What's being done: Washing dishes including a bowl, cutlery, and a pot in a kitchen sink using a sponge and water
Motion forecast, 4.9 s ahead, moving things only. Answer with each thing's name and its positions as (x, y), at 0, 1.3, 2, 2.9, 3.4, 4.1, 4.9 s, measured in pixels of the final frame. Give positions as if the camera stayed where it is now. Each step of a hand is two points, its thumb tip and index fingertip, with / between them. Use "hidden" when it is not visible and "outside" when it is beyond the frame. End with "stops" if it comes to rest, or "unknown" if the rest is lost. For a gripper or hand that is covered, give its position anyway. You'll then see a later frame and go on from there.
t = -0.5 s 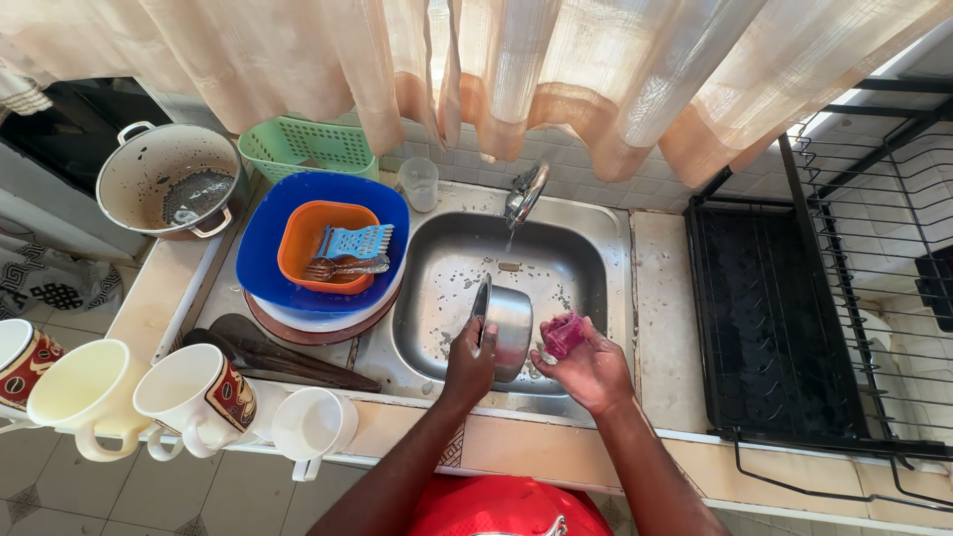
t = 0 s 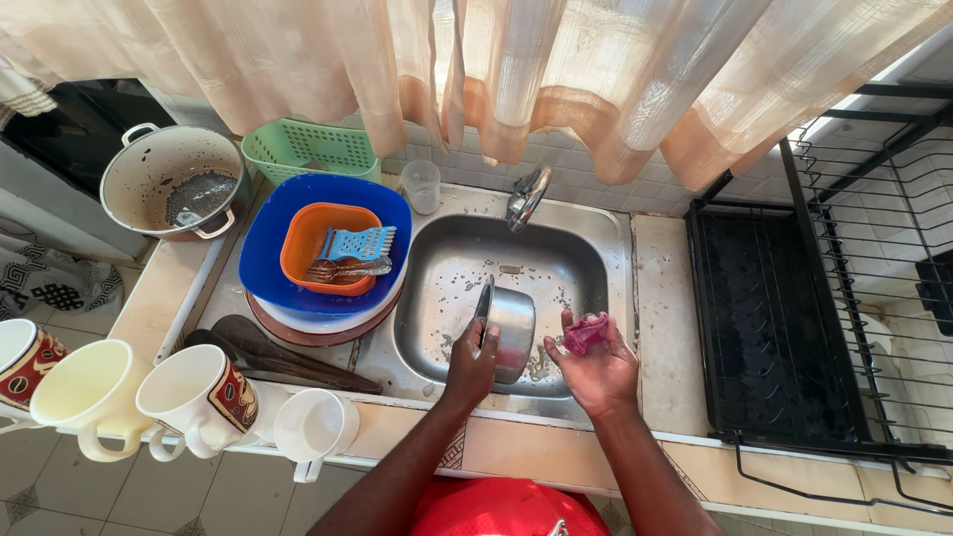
small steel pot: (506, 331) (503, 330) (505, 330) (503, 324) (498, 325) (515, 337) (522, 344)
pink sponge: (585, 335) (567, 325) (570, 338) (581, 334) (496, 326) hidden hidden
left hand: (490, 328)/(499, 332) (486, 327)/(494, 331) (485, 327)/(492, 328) (486, 325)/(490, 330) (486, 313)/(497, 329) (494, 332)/(500, 357) (501, 337)/(503, 367)
right hand: (612, 320)/(597, 315) (584, 322)/(583, 319) (576, 339)/(581, 329) (584, 338)/(580, 330) (500, 364)/(492, 333) (507, 285)/(507, 282) (516, 302)/(523, 304)

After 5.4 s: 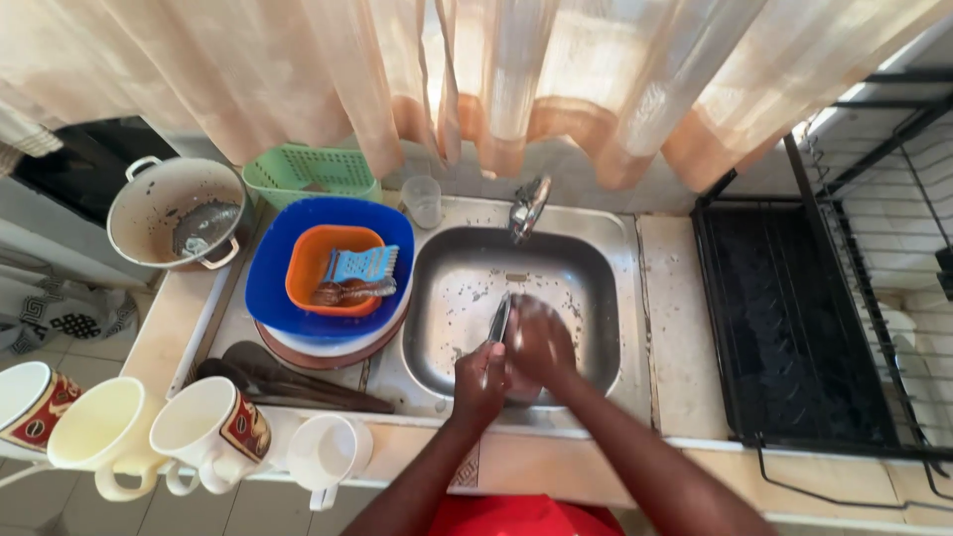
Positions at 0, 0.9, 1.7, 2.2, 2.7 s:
small steel pot: (520, 351) (511, 342) (526, 363) (519, 326) (539, 366)
left hand: (496, 345)/(501, 378) (483, 337)/(509, 339) (506, 361)/(506, 312) (485, 297)/(503, 305) (517, 348)/(526, 370)
right hand: (511, 317)/(514, 314) (493, 365)/(490, 332) (511, 324)/(503, 315) (504, 364)/(494, 334) (529, 313)/(522, 309)

